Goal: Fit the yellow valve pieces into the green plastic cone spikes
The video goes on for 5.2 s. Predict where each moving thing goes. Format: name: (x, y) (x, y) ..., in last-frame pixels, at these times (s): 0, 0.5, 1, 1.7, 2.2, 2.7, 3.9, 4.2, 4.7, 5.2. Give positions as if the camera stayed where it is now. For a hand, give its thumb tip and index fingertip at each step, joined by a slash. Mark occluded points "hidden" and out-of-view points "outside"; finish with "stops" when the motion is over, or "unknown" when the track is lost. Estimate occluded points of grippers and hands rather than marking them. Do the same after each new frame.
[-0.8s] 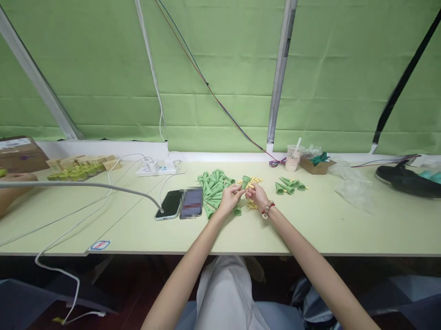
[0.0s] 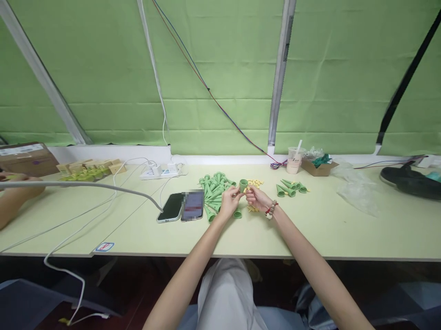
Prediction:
left hand: (244, 193)/(241, 198) (245, 192)/(244, 196) (242, 190)/(243, 183) (240, 185)/(238, 193) (239, 185)/(238, 194) unknown
right hand: (246, 182)/(248, 194) (244, 188)/(244, 192) (246, 185)/(244, 196) (243, 189)/(245, 195) (241, 191)/(242, 193) (242, 186)/(242, 196) (242, 185)/(242, 196) (242, 189)/(241, 192) (245, 184)/(242, 195) (240, 193)/(242, 196)

